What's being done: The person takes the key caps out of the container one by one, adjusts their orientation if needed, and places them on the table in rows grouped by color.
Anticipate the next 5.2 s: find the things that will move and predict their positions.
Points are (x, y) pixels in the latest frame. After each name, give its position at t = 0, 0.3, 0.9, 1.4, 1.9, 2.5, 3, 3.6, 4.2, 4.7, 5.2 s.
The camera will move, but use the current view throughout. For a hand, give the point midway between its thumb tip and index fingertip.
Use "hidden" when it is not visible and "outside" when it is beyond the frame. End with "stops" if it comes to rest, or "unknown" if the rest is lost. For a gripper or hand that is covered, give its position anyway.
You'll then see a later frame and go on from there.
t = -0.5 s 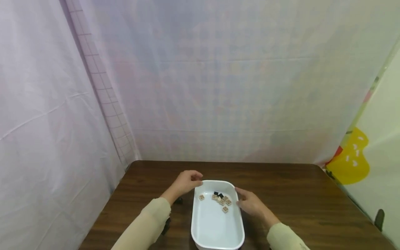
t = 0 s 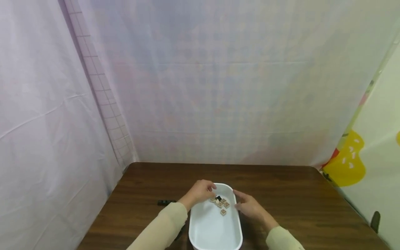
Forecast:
black key cap: (219, 198) (219, 198) (219, 198) (219, 201) (218, 202) (217, 204) (217, 197) (210, 185) (178, 178) (156, 188) (153, 200)
left hand: (221, 190) (223, 193) (222, 198) (223, 198) (223, 201) (221, 204) (222, 198) (216, 184) (187, 177) (164, 187) (160, 198)

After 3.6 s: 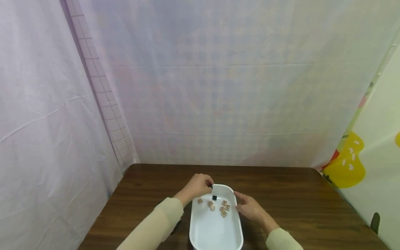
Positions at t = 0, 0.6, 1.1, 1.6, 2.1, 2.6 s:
black key cap: (211, 186) (179, 179) (157, 190) (154, 202) stops
left hand: (217, 186) (188, 178) (165, 189) (161, 200) (163, 201) (168, 191)

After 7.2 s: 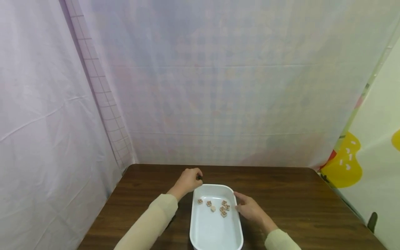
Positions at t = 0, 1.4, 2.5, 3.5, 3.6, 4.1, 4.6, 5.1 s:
black key cap: (200, 177) (148, 199) (150, 203) hidden hidden (151, 204) stops
left hand: (207, 177) (154, 197) (156, 199) (196, 184) (201, 185) (216, 193) (221, 200) (219, 204)

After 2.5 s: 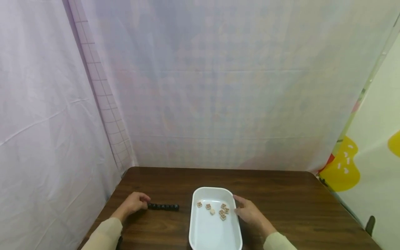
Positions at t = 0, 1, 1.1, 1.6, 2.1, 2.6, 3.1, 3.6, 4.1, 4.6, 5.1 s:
beige key cap: (212, 212) (212, 212) (212, 212) (212, 212) (212, 212) (212, 212) (214, 211) (215, 202) (206, 193) (189, 191) (176, 203)
left hand: (156, 202) (196, 186) (201, 187) (216, 196) (221, 202) (219, 207) (219, 207) (221, 201) (212, 192) (196, 190) (184, 202)

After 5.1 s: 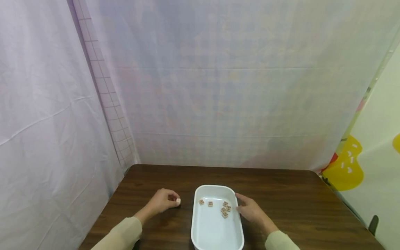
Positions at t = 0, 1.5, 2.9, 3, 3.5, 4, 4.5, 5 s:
beige key cap: (178, 201) (176, 219) stops
left hand: (186, 199) (184, 218) (190, 204) (194, 202) (214, 196) (227, 207) (227, 212) (228, 214)

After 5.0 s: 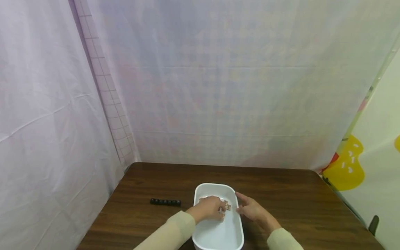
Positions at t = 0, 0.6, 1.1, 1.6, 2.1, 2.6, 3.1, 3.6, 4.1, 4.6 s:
beige key cap: (223, 215) (222, 213) (218, 207) (207, 197) (192, 195) (174, 200) (170, 210) (171, 217) stops
left hand: (228, 213) (228, 212) (223, 206) (213, 197) (200, 193) (183, 198) (177, 210) (178, 216) stops

